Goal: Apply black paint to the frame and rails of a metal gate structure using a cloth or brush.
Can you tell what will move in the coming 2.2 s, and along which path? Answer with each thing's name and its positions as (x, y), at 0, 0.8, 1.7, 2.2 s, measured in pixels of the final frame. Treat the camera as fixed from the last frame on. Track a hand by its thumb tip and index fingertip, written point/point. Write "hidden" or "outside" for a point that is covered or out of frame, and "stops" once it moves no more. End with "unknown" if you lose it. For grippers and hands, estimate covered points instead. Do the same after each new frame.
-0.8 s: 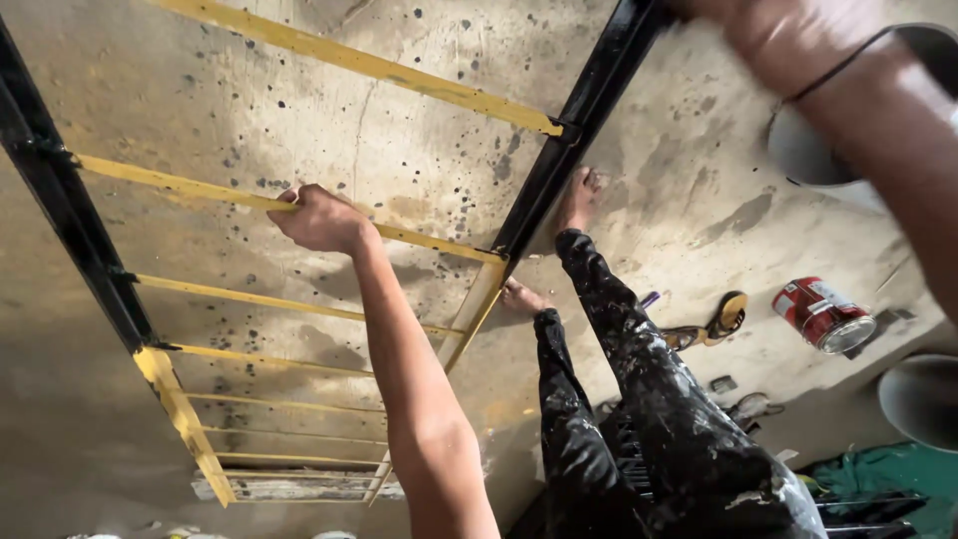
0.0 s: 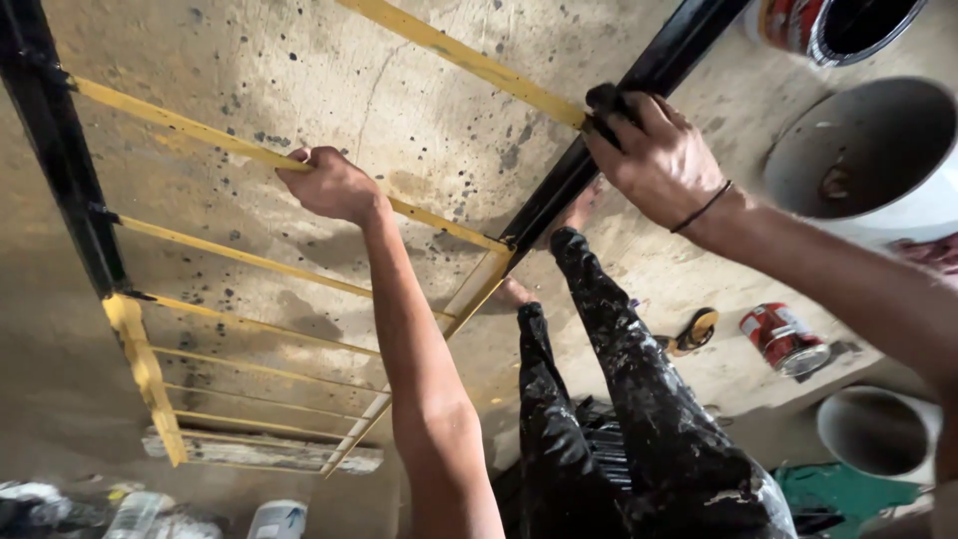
black paint-soaked cloth: (606, 106) (539, 188) (521, 231) (484, 261)
left hand: (307, 152)/(306, 155) (320, 165)/(314, 163) (331, 167)/(321, 165) (335, 176)/(326, 176)
right hand: (622, 149)/(601, 118) (542, 223)/(529, 210) (549, 250)/(520, 238) (499, 286)/(479, 284)

